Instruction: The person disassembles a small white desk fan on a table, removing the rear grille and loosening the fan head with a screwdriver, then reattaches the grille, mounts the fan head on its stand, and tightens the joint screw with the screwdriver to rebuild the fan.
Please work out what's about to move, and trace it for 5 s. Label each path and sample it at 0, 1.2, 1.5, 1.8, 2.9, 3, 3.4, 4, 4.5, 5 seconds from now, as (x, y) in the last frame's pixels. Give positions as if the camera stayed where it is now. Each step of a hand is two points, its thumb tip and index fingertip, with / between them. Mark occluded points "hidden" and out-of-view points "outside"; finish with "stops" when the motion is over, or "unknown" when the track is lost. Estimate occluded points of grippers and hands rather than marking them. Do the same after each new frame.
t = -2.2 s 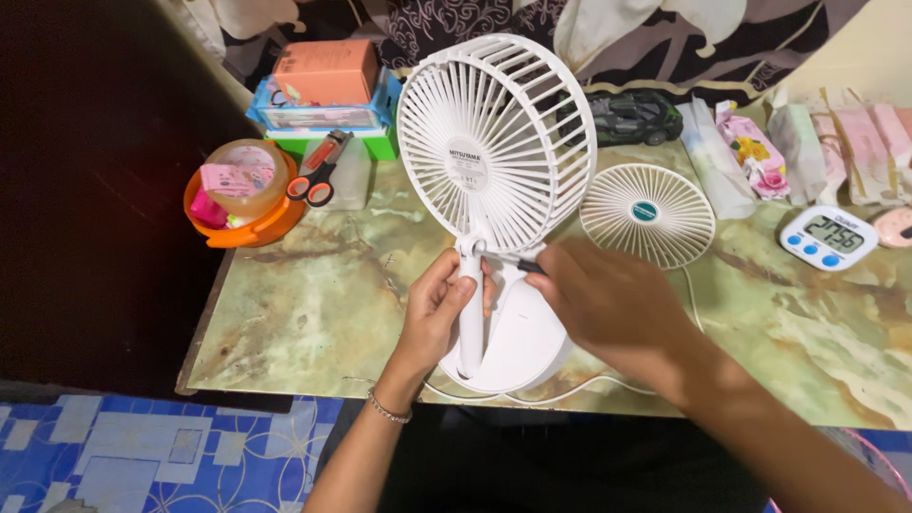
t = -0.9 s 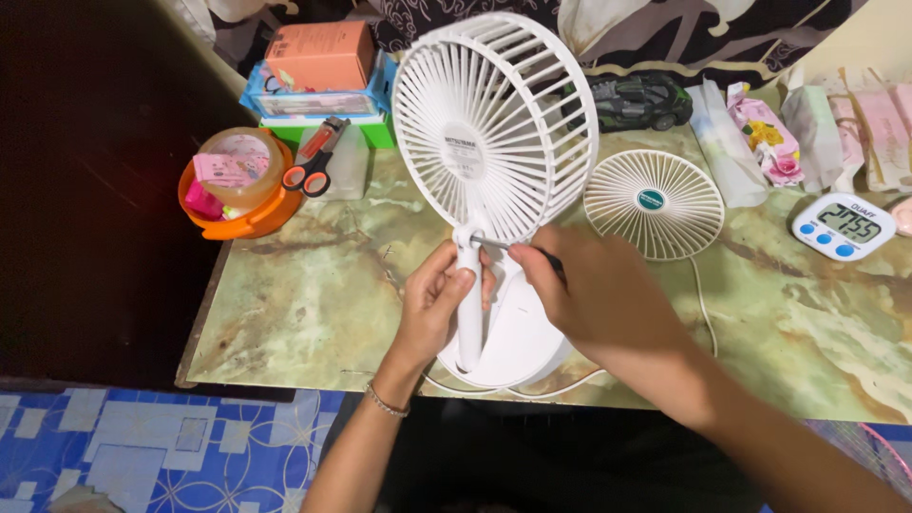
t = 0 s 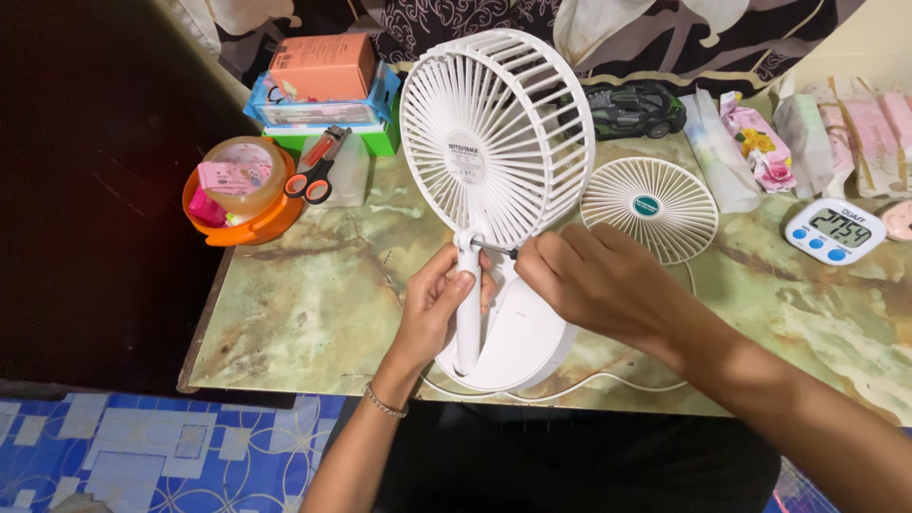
black-handled screwdriver: (519, 255) (529, 264) (524, 264) (520, 263) (536, 261) (535, 262) (538, 268) (537, 273) (534, 265) (531, 267)
right hand: (552, 254)/(550, 254) (545, 270)/(539, 277) (534, 274)/(539, 287) (529, 269)/(536, 295) (531, 277)/(548, 266) (531, 282)/(548, 269) (543, 274)/(556, 259) (563, 288)/(548, 263) (554, 282)/(540, 260) (555, 281)/(555, 261)

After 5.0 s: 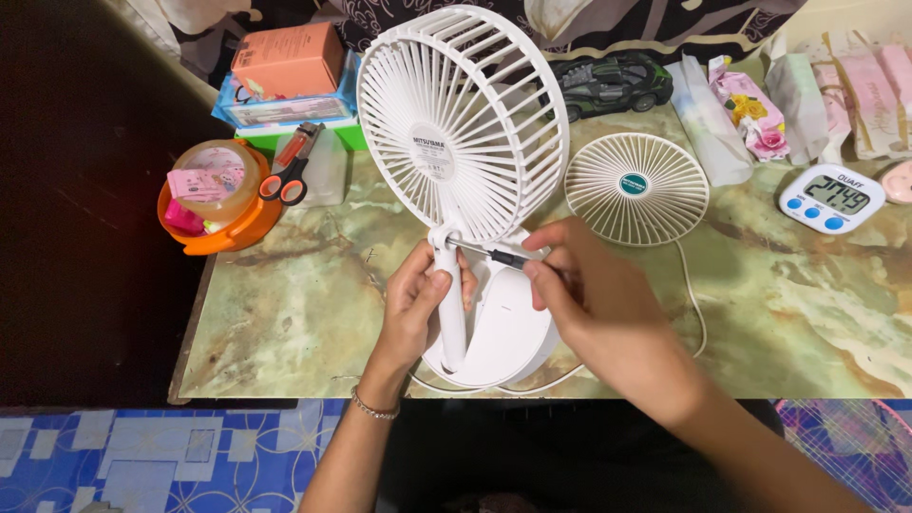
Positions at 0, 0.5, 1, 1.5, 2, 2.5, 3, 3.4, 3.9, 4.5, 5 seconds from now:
right hand: (530, 271)/(530, 249) (529, 257)/(519, 280) (533, 252)/(527, 243) (524, 267)/(529, 232) (526, 273)/(527, 246) (531, 285)/(523, 283) (526, 271)/(517, 303) (523, 261)/(518, 307) (516, 253)/(515, 303) (510, 257)/(513, 272) (510, 274)/(519, 264)

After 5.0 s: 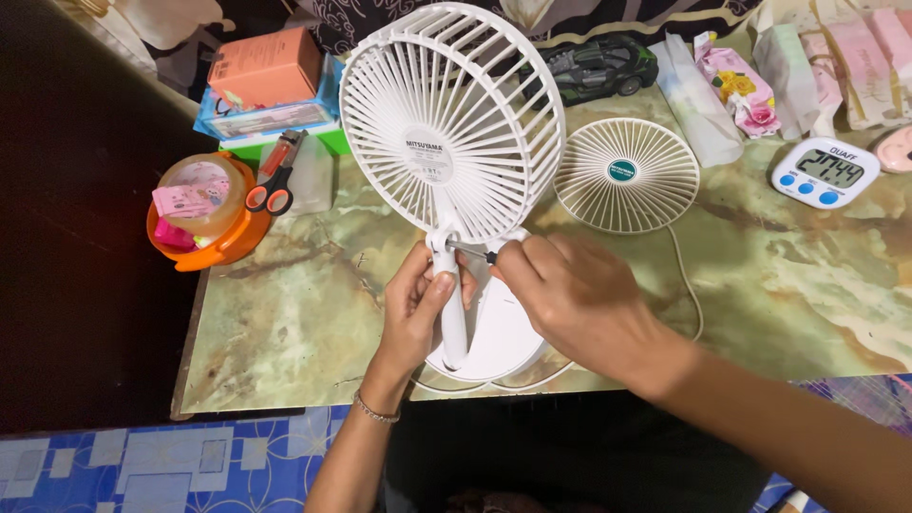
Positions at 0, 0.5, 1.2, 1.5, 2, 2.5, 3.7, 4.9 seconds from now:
black-handled screwdriver: (496, 259) (505, 258) (502, 273) (502, 273) (499, 261) (497, 264) (503, 281) (502, 258)
right hand: (506, 272)/(514, 261) (531, 266)/(524, 251) (512, 282)/(512, 300) (503, 280)/(505, 305) (493, 270)/(504, 269) (503, 279)/(509, 271) (516, 296)/(500, 304) (509, 269)/(511, 275)

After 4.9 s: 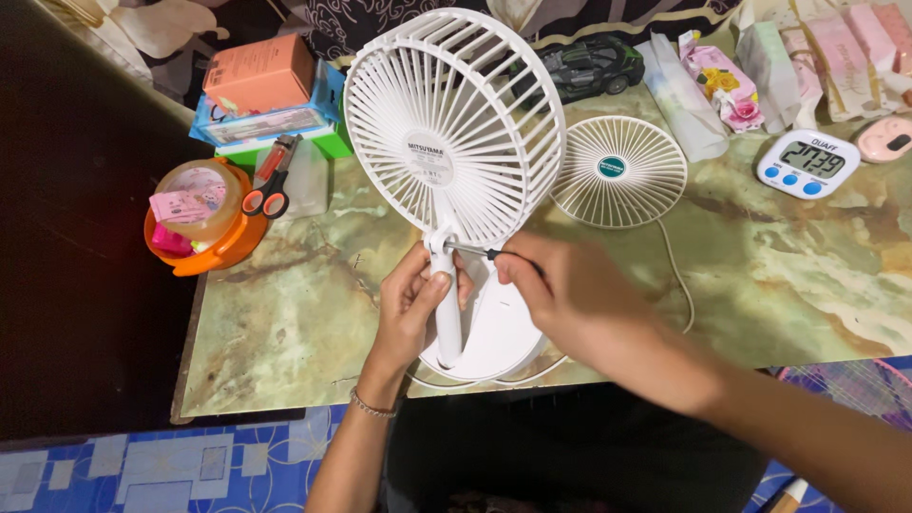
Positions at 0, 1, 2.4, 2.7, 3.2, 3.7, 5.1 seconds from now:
black-handled screwdriver: (496, 255) (512, 265) (492, 258) (490, 259) (495, 262) (499, 267) (501, 259)
right hand: (503, 266)/(505, 272) (520, 271)/(529, 300) (489, 272)/(499, 267) (493, 272)/(504, 264) (491, 274)/(506, 259) (505, 275)/(512, 306) (498, 265)/(515, 306)

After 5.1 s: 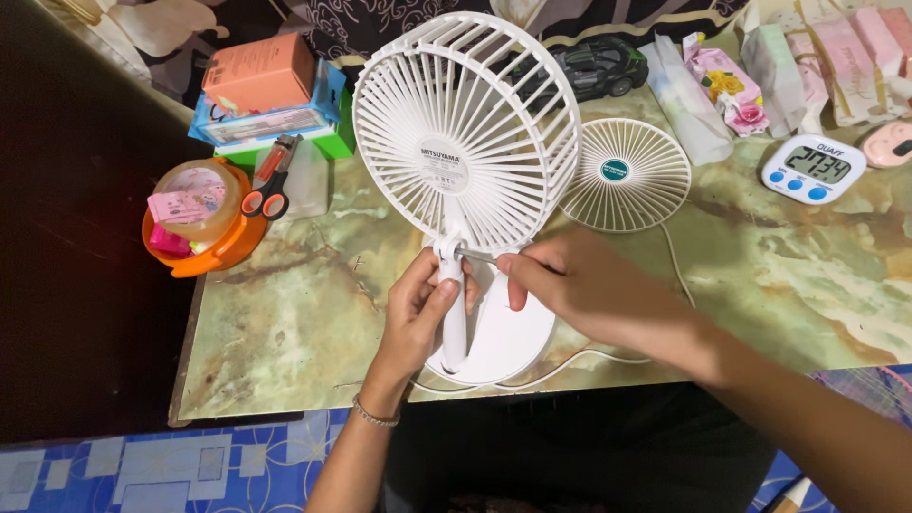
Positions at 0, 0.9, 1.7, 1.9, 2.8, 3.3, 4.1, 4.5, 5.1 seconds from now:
black-handled screwdriver: (507, 262) (500, 266) (513, 285) (504, 272) (499, 262) (500, 260) (500, 261) (515, 257) (513, 267)
left hand: (457, 280)/(467, 271) (452, 279)/(465, 268) (433, 281)/(454, 268) (433, 281)/(456, 269) (441, 280)/(459, 269) (448, 279)/(462, 266) (448, 276)/(461, 263) (451, 278)/(464, 270) (442, 281)/(459, 269)
right hand: (504, 268)/(521, 309) (526, 284)/(509, 257) (521, 296)/(512, 278) (513, 295)/(512, 269) (507, 271)/(522, 261) (503, 277)/(513, 260) (517, 268)/(512, 247) (516, 279)/(527, 249) (531, 285)/(516, 258)

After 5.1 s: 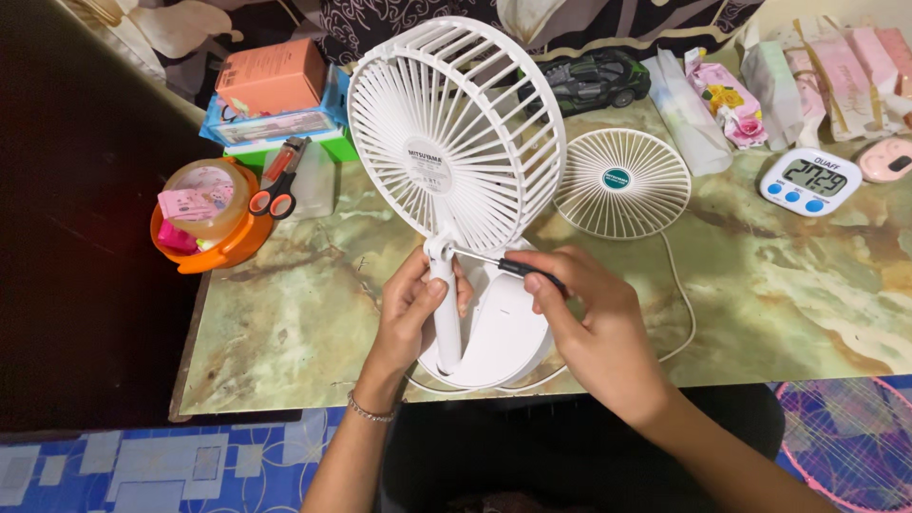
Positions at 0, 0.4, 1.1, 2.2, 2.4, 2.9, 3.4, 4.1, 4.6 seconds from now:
black-handled screwdriver: (510, 266) (500, 265) (499, 259) (498, 258) (497, 257) (499, 258) (496, 278) (495, 276) (502, 256)
right hand: (527, 284)/(513, 258) (519, 280)/(507, 254) (520, 272)/(521, 260) (516, 281)/(511, 246) (536, 278)/(515, 242) (508, 280)/(513, 249) (514, 303)/(515, 296) (515, 282)/(507, 318) (525, 257)/(519, 294)

